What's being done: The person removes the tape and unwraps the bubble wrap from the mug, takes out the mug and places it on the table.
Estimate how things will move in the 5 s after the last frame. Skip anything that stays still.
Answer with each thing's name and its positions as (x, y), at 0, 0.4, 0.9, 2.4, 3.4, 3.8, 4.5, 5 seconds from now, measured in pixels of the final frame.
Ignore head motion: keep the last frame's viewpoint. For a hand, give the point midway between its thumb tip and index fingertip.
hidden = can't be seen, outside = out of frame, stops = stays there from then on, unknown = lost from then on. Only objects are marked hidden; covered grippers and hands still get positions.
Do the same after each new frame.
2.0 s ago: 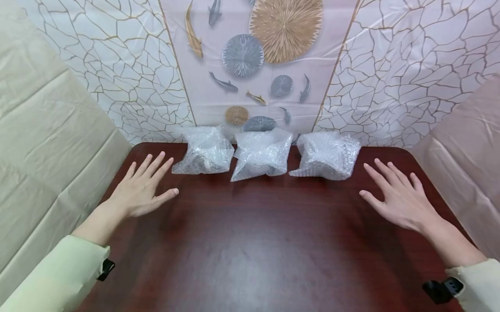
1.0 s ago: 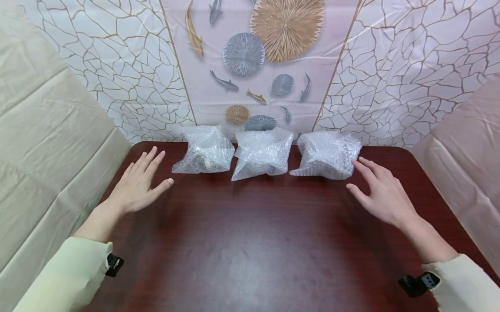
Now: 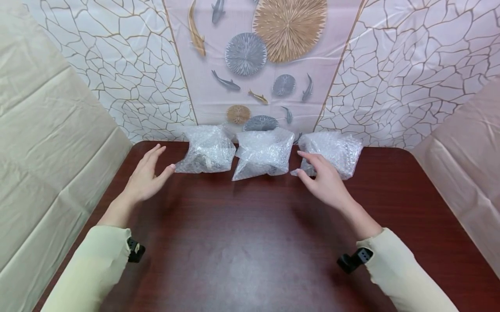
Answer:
bubble wrap sheet: (208, 150) (208, 150) (208, 150) (206, 150) (203, 148) (215, 153) (228, 165) (249, 185)
left hand: (176, 156) (179, 149) (182, 143) (200, 143) (194, 142) (206, 148) (215, 160) (235, 183)
right hand: (302, 161) (275, 152) (246, 137) (224, 141) (223, 140) (236, 146) (250, 158) (272, 178)

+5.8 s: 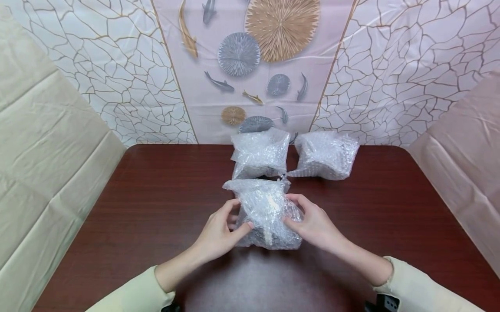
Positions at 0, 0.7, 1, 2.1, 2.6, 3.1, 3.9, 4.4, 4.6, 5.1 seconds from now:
left hand: (253, 211) (256, 213) (249, 209) (251, 188) (250, 194) (251, 194) stops
right hand: (289, 206) (291, 202) (291, 199) (282, 188) (273, 192) (269, 193) (276, 193) (278, 192) (279, 192) (282, 188)

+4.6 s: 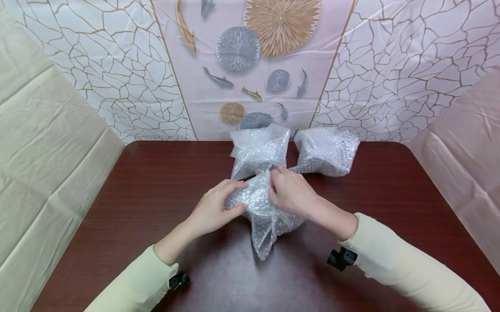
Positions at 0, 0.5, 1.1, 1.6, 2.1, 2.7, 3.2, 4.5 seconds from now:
bubble wrap sheet: (263, 209) (265, 208) (266, 207) (265, 207) (266, 208) (269, 213) (271, 215) (280, 224)
left hand: (252, 195) (252, 195) (248, 195) (249, 195) (249, 197) (247, 196) (243, 193) (216, 190)
right hand: (279, 189) (282, 186) (285, 181) (289, 183) (299, 183) (316, 199) (331, 205) (325, 198)

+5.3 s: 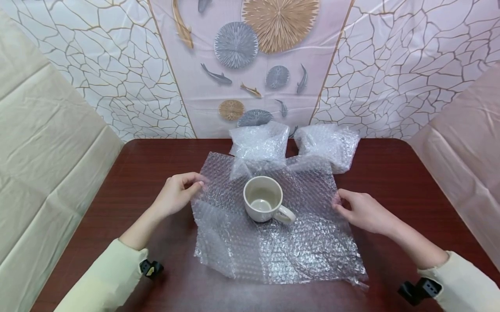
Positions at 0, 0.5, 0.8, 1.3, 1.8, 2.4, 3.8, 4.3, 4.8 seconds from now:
bubble wrap sheet: (273, 223) (268, 223) (267, 224) (268, 226) (267, 229) stops
left hand: (211, 183) (207, 184) (203, 191) (201, 201) (199, 205) (197, 202) (211, 208) (216, 218) (217, 223)
right hand: (338, 206) (340, 210) (340, 213) (341, 215) (342, 217) (341, 218) (322, 204) (304, 215) (291, 220)

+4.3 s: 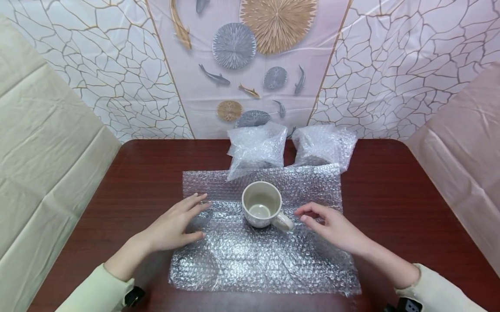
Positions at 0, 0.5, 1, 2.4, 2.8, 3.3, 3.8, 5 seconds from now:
cream ceramic mug: (262, 205) (262, 205) (261, 205) (250, 201) (234, 191) (206, 180) (192, 161) (185, 145)
left hand: (214, 218) (215, 224) (215, 227) stops
right hand: (301, 215) (289, 221) (283, 221) (277, 209) (266, 199) (241, 187) (224, 166) (208, 149)

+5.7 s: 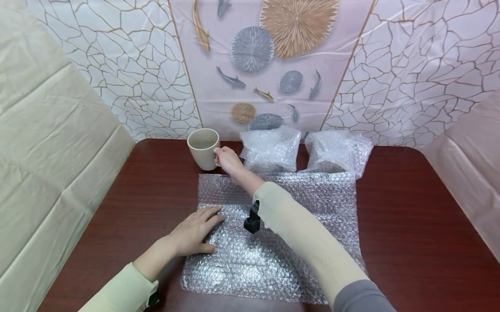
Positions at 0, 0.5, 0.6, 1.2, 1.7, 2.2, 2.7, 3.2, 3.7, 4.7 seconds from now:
right hand: (221, 153) (222, 155) (222, 156) (226, 159) (226, 149) (241, 144) (270, 140) (295, 133) (300, 137) (293, 145)

